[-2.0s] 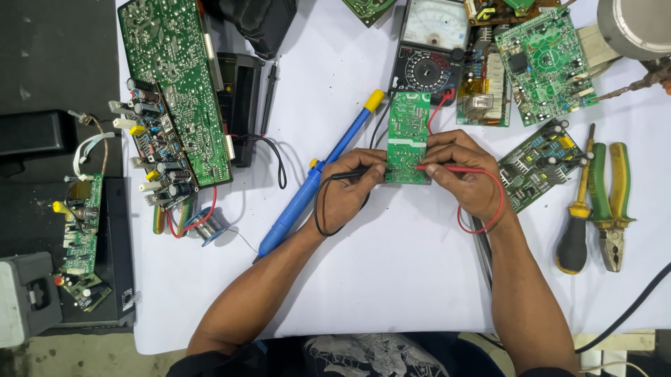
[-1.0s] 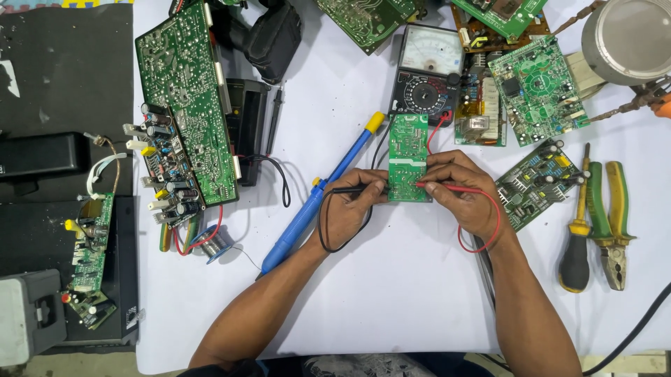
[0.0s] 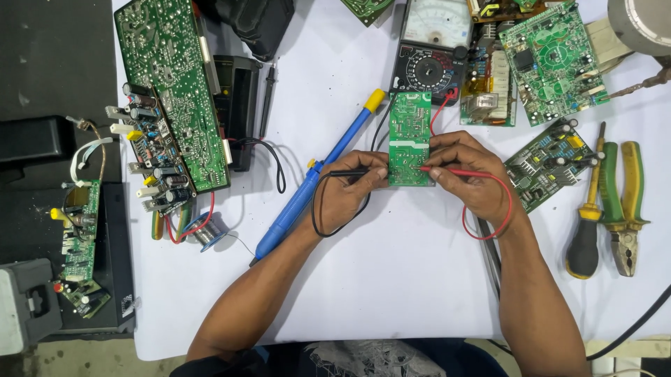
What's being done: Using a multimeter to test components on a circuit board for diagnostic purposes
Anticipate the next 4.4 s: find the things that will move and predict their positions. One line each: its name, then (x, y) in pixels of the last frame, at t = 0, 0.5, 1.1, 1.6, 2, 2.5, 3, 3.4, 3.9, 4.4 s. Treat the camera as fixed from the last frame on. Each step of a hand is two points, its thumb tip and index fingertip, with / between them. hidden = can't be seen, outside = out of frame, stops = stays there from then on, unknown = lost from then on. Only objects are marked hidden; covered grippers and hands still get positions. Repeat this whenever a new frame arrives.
small green circuit board with white stripe: (410, 139) (404, 143) (402, 144) (402, 145) (400, 145) (400, 145) (396, 149) stops

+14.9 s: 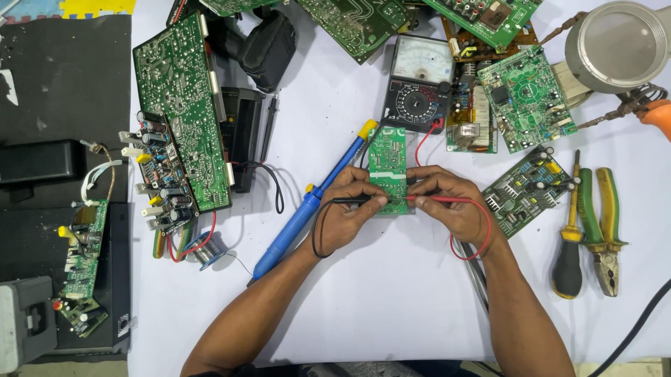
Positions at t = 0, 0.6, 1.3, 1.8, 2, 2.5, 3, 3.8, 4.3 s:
left hand: (384, 197)/(386, 194) (384, 197)/(385, 195) (383, 196)/(385, 194) (383, 198)/(383, 197) (384, 198)/(384, 197) (384, 197)/(384, 196) (385, 199)/(385, 197) (389, 207)/(389, 200) (390, 209)/(390, 197)

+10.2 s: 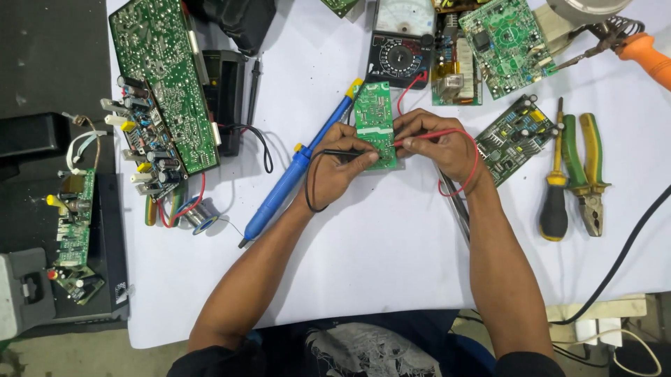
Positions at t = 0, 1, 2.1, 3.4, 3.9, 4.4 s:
red multimeter probe: (417, 138) (413, 111) (409, 145) (413, 142) stops
right hand: (402, 146)/(398, 144) (395, 110)/(395, 114) (395, 139)/(393, 139) (400, 140)/(396, 137) (401, 146)/(399, 144) (404, 145)/(401, 143)

